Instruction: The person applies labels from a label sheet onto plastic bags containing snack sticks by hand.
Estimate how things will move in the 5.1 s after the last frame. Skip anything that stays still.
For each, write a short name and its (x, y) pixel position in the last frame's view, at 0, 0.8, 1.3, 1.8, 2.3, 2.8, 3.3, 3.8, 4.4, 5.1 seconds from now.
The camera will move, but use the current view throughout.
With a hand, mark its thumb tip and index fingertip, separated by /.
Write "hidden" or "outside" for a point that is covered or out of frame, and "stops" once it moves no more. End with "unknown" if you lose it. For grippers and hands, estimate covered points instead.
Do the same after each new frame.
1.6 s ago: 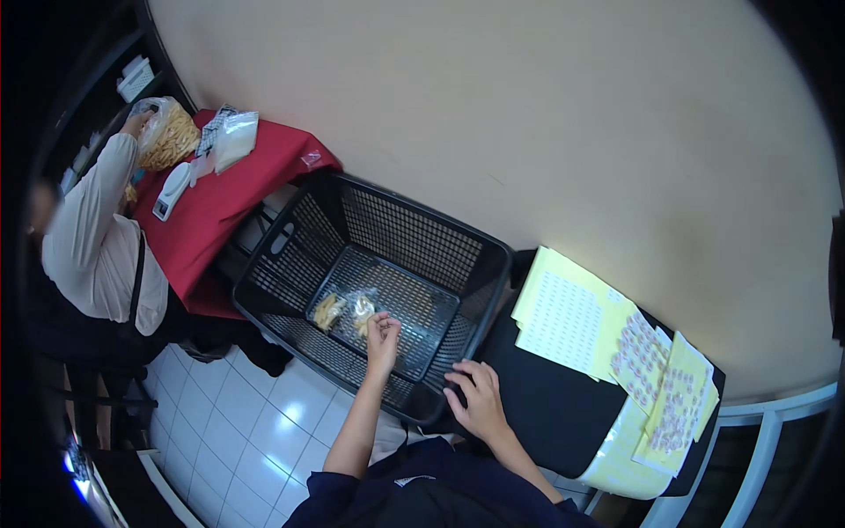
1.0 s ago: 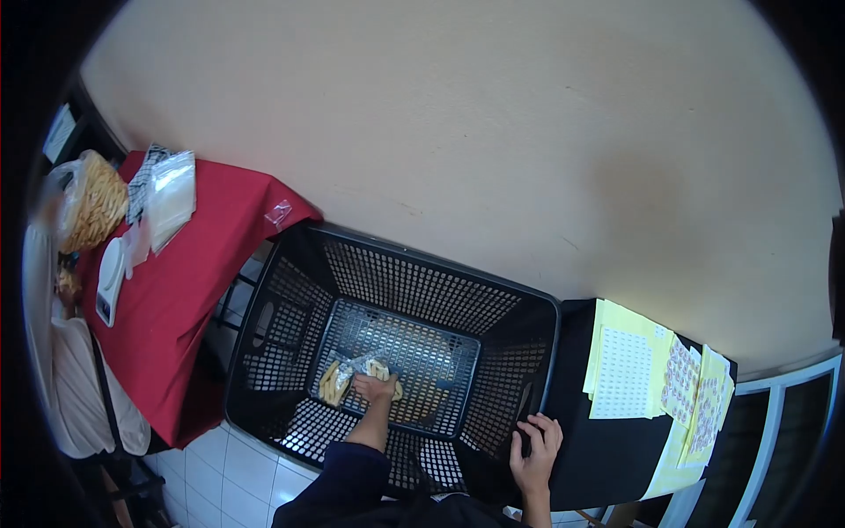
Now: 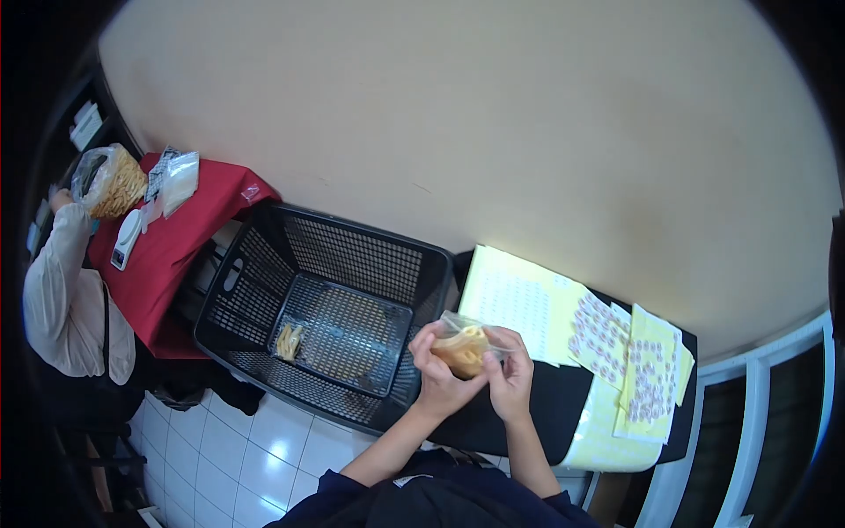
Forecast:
clear zip bag of snack sticks: (462, 348) (590, 434) (596, 433) (590, 434) (585, 429) (592, 428) (590, 435) (593, 434) (588, 433) (588, 429)
left hand: (489, 363)/(434, 334) (582, 415)/(586, 408) (595, 404)/(597, 401) (593, 403)/(590, 401) (590, 401)/(582, 363) (591, 404)/(588, 361) (592, 407)/(595, 367) (593, 409)/(601, 380) (589, 409)/(604, 365) (585, 405)/(603, 358)
right hand: (480, 354)/(492, 331) (597, 418)/(599, 406) (598, 414)/(602, 405) (593, 410)/(596, 404) (593, 402)/(590, 397) (600, 404)/(599, 396) (598, 407)/(597, 399) (596, 408)/(596, 402) (588, 406)/(586, 402) (588, 401)/(587, 398)

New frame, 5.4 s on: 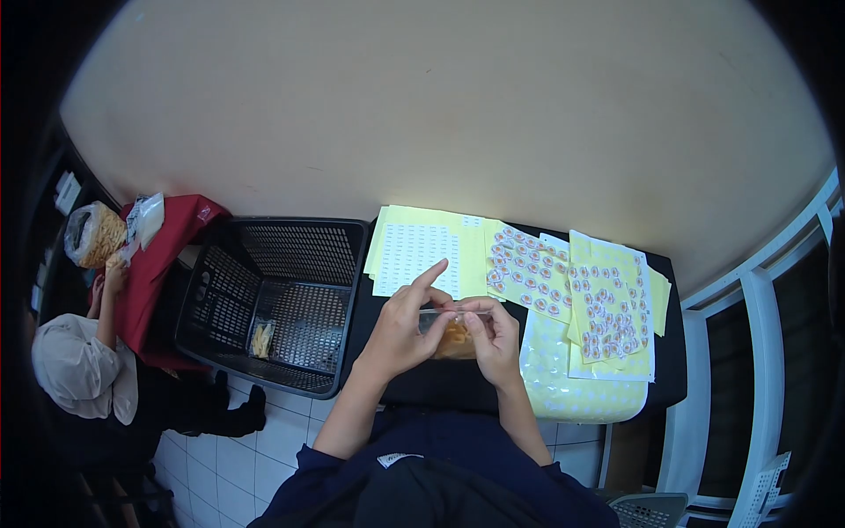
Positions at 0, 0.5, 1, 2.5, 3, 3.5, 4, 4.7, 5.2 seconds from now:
clear zip bag of snack sticks: (456, 337) (455, 334) (460, 316) (466, 314) (455, 322) (450, 323) (429, 328) (440, 359) (473, 343)
left hand: (451, 317)/(444, 261) (448, 310)/(448, 272) (456, 309)/(451, 305) (438, 306)/(430, 271) (443, 310)/(434, 271) (444, 315)/(439, 270) (427, 320)/(418, 291) (447, 360)/(443, 332) (516, 333)/(490, 280)
right hand: (467, 313)/(463, 310) (472, 308)/(468, 302) (469, 307)/(470, 303) (492, 304)/(502, 290) (466, 310)/(470, 307) (461, 313)/(463, 309) (444, 322)/(450, 319) (490, 301)/(487, 303) (504, 278)/(504, 276)

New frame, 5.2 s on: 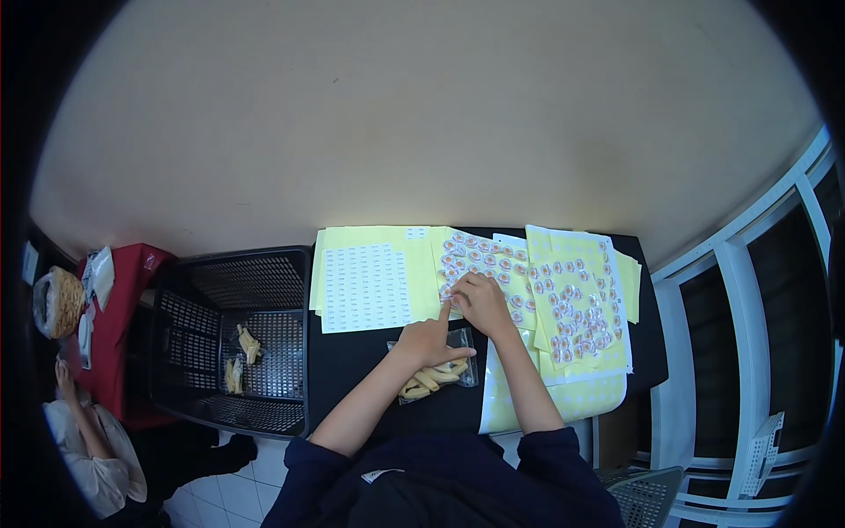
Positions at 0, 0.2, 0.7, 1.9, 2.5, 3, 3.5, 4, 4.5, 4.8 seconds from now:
clear zip bag of snack sticks: (433, 371) (433, 370) (439, 363) (436, 353) (432, 343) (354, 377) (338, 368) (359, 370) stops
round pink logo sticker: hidden (453, 290) (473, 286) (435, 346) (432, 341) (351, 376) (337, 372) (354, 374) (352, 373) (359, 379)
left hand: (476, 355)/(443, 299) (475, 355)/(442, 299) (470, 340)/(438, 299) (431, 321)/(432, 310) (430, 339)/(419, 308) (353, 370)/(343, 343) (331, 363)/(322, 347) (360, 376)/(345, 349) (360, 375)/(345, 349) (367, 381)/(353, 351)
right hand: (458, 296)/(456, 293) (459, 292)/(457, 291) (483, 287)/(484, 280) (457, 358)/(447, 348) (438, 349)/(438, 340) (356, 381)/(372, 339) (340, 374)/(344, 333) (396, 261)/(409, 243) (398, 260)/(404, 249) (400, 255)/(404, 251)

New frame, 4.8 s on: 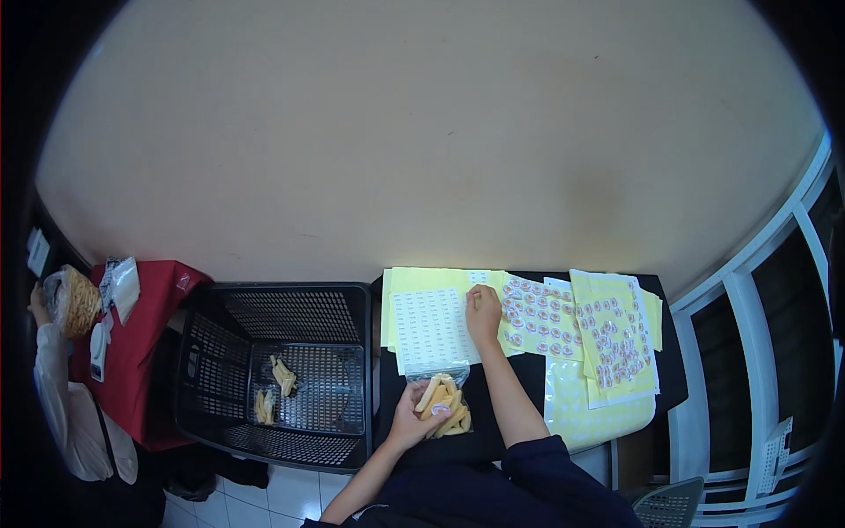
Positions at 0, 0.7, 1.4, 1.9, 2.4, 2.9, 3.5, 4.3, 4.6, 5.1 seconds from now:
clear zip bag of snack sticks: (441, 405) (444, 390) (441, 393) (444, 398) (465, 403) (517, 412) (527, 475) outside outside outside
round pink logo sticker: (440, 411) (447, 393) hidden hidden hidden hidden (527, 485) outside outside hidden
small white rectangular label: (475, 296) (440, 362) (429, 372) (428, 375) (453, 382) (502, 398) (512, 450) outside outside hidden
left hand: (449, 411)/(432, 384) (453, 387)/(433, 360) (460, 398)/(440, 364) (460, 403)/(439, 367) (479, 412)/(464, 374) (522, 424)/(508, 388) (532, 492)/(524, 449) outside outside outside
right hand: (468, 296)/(472, 292) (449, 368)/(453, 363) (433, 377)/(440, 374) (438, 376)/(458, 374) (461, 383)/(482, 374) (516, 396)/(536, 376) (538, 476)/(558, 442) outside outside outside

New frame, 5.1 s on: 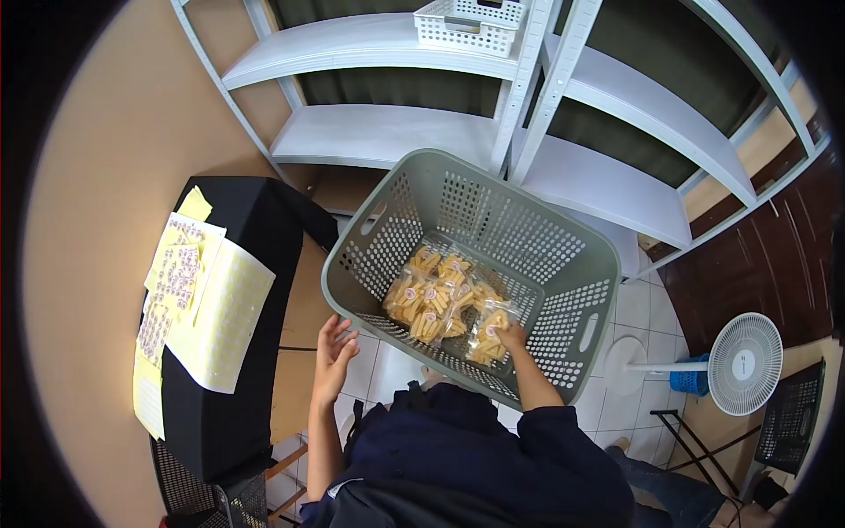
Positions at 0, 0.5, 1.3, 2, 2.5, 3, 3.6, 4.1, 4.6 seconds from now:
clear zip bag of snack sticks: (231, 498) (231, 498) (231, 498) (231, 498) (231, 498) (226, 495) (200, 496) (141, 474) (131, 438)
left hand: (353, 344)/(336, 316) (266, 389)/(253, 374) (228, 524)/(227, 519) (202, 515)/(207, 524) (221, 495)/(232, 514) (226, 488)/(227, 509) (200, 489)/(198, 505) (141, 464)/(137, 489) (122, 437)/(117, 431)
right hand: (489, 331)/(509, 323) (419, 276)/(422, 277) (209, 434)/(205, 435) (187, 452)/(179, 446) (181, 451)/(172, 440) (178, 454)/(172, 437) (183, 451)/(173, 438) (141, 472)/(126, 459) (120, 424)/(120, 424)

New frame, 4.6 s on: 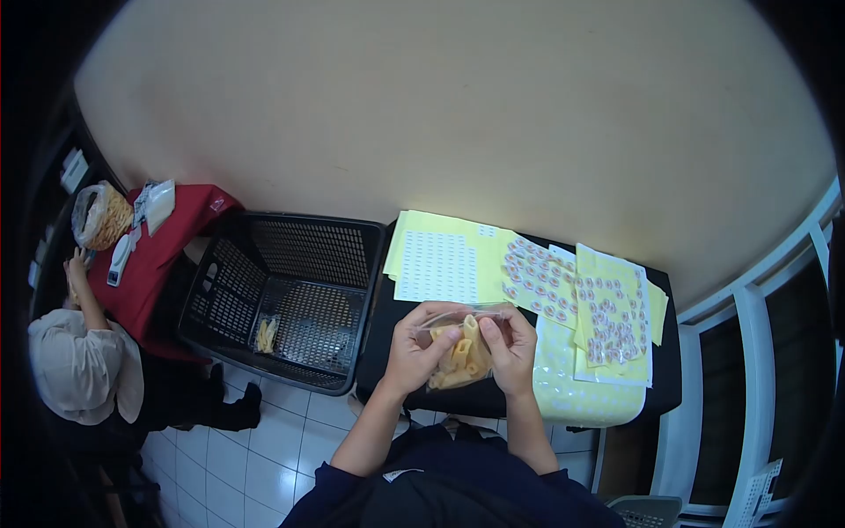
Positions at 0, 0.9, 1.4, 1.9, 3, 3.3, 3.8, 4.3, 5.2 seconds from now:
clear zip bag of snack sticks: (459, 350) (467, 346) (433, 335) (431, 339) (428, 301) (430, 294) (435, 291) stops
left hand: (459, 331)/(463, 311) (476, 319)/(465, 284) (431, 305)/(435, 299) (428, 306)/(429, 303) (428, 275)/(409, 239) (431, 266)/(410, 232) (433, 262)/(413, 226) (440, 268)/(420, 228) (416, 250)/(393, 210)
right hand: (481, 324)/(477, 317) (485, 315)/(486, 312) (446, 307)/(448, 300) (443, 307)/(447, 304) (447, 272)/(448, 271) (459, 263)/(457, 265) (465, 260)/(465, 261) (452, 267)/(452, 264) (473, 257)/(464, 257)

